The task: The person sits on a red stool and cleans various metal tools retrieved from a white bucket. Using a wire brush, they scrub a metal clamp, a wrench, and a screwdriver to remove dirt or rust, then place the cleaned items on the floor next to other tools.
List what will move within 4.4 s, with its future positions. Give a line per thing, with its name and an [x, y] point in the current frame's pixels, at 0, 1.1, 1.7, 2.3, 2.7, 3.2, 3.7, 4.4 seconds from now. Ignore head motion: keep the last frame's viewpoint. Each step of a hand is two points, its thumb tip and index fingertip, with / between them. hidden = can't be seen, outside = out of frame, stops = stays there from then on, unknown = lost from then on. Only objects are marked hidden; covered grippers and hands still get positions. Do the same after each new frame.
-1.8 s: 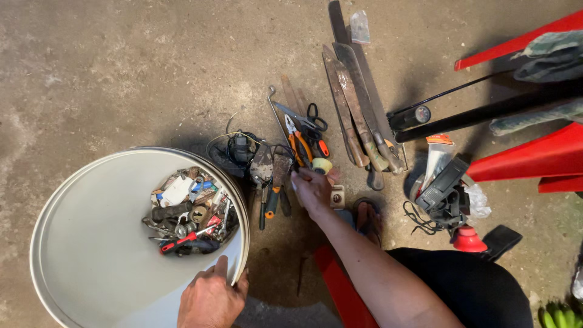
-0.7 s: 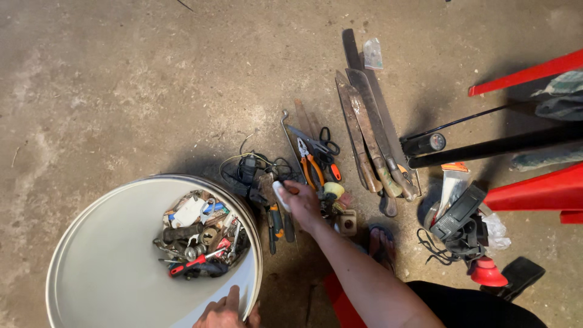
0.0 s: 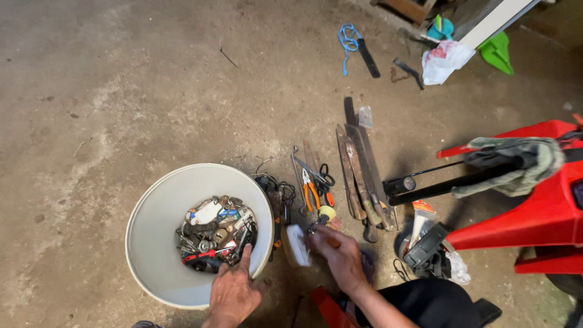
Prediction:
white plastic bucket: [200, 235] [202, 271] stops
wide paintbrush with red-brown handle: [308, 243] outside outside outside outside outside outside [300, 320]
left hand: [261, 286]/[243, 243] outside/[291, 310] outside/[271, 284] outside outside/[281, 294] outside/[263, 288] outside/[316, 321] [297, 327]/[275, 286]
right hand: [318, 238]/[316, 228] outside/[280, 327] outside outside/[287, 318] outside/[282, 311] outside/[277, 304] [301, 320]/[283, 292] outside

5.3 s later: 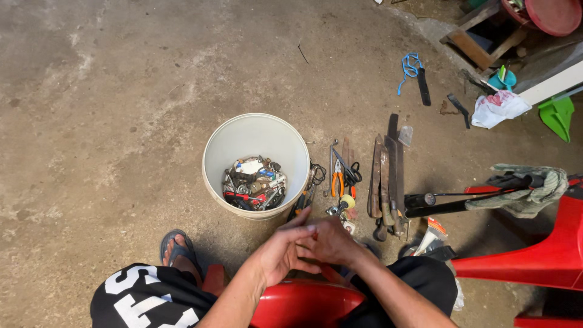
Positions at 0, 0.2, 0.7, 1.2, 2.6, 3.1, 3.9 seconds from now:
wide paintbrush with red-brown handle: [315, 239] [317, 236] [320, 236] [323, 229] hidden hidden hidden
left hand: [311, 229]/[308, 210] [307, 231]/[311, 213] [318, 239]/[315, 214] [310, 232]/[322, 215] [268, 200]/[253, 178] [276, 181]/[270, 161] [274, 182]/[272, 163]
right hand: [298, 239]/[304, 237] [300, 236]/[307, 233] [304, 239]/[304, 232] [307, 234]/[307, 232] [295, 161]/[317, 147] [309, 149]/[311, 148] [310, 152]/[310, 153]

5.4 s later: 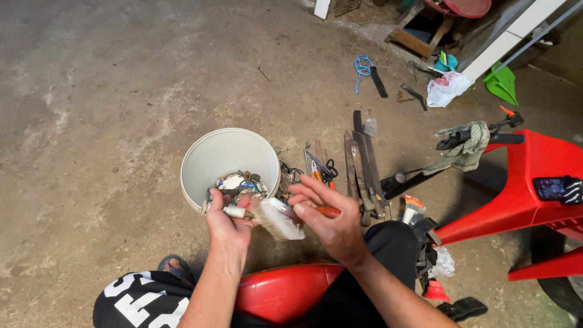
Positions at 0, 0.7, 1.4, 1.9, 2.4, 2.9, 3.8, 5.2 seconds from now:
wide paintbrush with red-brown handle: [291, 216] [301, 208] [348, 186] [310, 213] [311, 215] [348, 200] [326, 206] [355, 195]
rusty chisel with white handle: [244, 214] [238, 201] [249, 202] [256, 201] [251, 195] [249, 189] [248, 197] [250, 200]
left hand: [213, 190]/[230, 194] [193, 185]/[221, 177] [200, 184]/[229, 179] [224, 178]/[252, 168] [222, 176]/[243, 176] [204, 176]/[234, 173] [247, 200]/[240, 169] [237, 202]/[235, 175]
right hand: [300, 207]/[301, 177] [319, 218]/[316, 201] [382, 193]/[382, 177] [325, 223]/[324, 203] [303, 225]/[304, 197] [342, 199]/[348, 182] [316, 212]/[319, 184] [348, 195]/[357, 177]

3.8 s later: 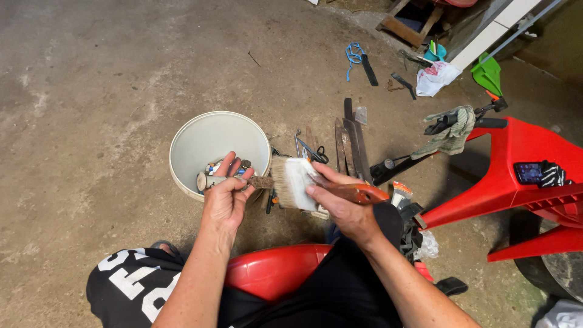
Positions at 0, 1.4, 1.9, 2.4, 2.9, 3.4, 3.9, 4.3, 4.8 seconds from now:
wide paintbrush with red-brown handle: [319, 187] [347, 178] [291, 204] [303, 206] [306, 212] [307, 220] [310, 225] [315, 221] [297, 216]
rusty chisel with white handle: [240, 182] [241, 185] [238, 188] [238, 190] [234, 182] [236, 184] [242, 183] [243, 180] [262, 184]
left hand: [241, 182]/[233, 153] [230, 184]/[228, 159] [210, 170]/[234, 166] [210, 169]/[232, 169] [189, 169]/[223, 165] [200, 166]/[225, 168] [204, 166]/[232, 163] [201, 166]/[232, 161] [276, 174]/[257, 154]
right hand: [310, 191]/[313, 165] [340, 178]/[349, 161] [284, 212]/[283, 190] [294, 212]/[295, 188] [300, 216]/[299, 195] [304, 212]/[300, 207] [305, 219]/[307, 186] [316, 193]/[316, 180] [294, 188]/[289, 181]

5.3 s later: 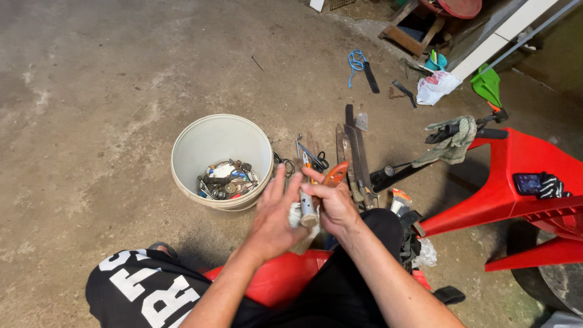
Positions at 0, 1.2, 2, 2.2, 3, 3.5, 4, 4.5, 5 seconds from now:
wide paintbrush with red-brown handle: [312, 206] [305, 181] [320, 177] [314, 183] [314, 207] [317, 199] [313, 204] [317, 198] [309, 200]
rusty chisel with white handle: [306, 191] [286, 172] [282, 183] [265, 177] [297, 185] [312, 186] [300, 198] [311, 199] [302, 199]
left hand: [301, 231]/[295, 172] [286, 198]/[271, 156] [278, 205]/[266, 171] [259, 206]/[258, 162] [295, 200]/[281, 159] [280, 194]/[257, 164] [289, 196]/[269, 168] [292, 210]/[313, 189] [276, 195]/[272, 172]
right hand: [306, 187]/[302, 168] [297, 198]/[316, 199] [314, 182]/[323, 169] [311, 185]/[316, 173] [314, 169]/[310, 179] [316, 174]/[319, 178] [296, 188]/[298, 195] [307, 176]/[307, 182] [295, 182]/[300, 187]

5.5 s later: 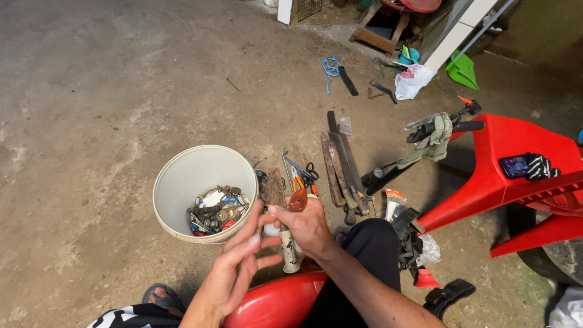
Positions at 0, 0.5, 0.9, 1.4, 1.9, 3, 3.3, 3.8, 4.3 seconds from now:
wide paintbrush with red-brown handle: [288, 221] [288, 224] [287, 229] [283, 233] [267, 259] [291, 208] [276, 221] [267, 247] [276, 226]
rusty chisel with white handle: [283, 225] [282, 224] [281, 230] [279, 235] [266, 264] [250, 248] [248, 245] [243, 242] [252, 214]
left hand: [254, 238]/[261, 206] [249, 253]/[272, 214] [238, 235]/[244, 208] [250, 238]/[236, 210] [258, 219]/[254, 201] [207, 219]/[232, 211] [207, 217]/[237, 207] [194, 212]/[227, 201] [221, 230]/[216, 212]
right hand: [273, 210]/[279, 216] [272, 208]/[278, 214] [269, 216]/[270, 223] [269, 223]/[268, 230] [253, 258]/[255, 261] [281, 196]/[289, 177] [266, 205]/[274, 184] [258, 258]/[251, 234] [266, 234]/[263, 222]

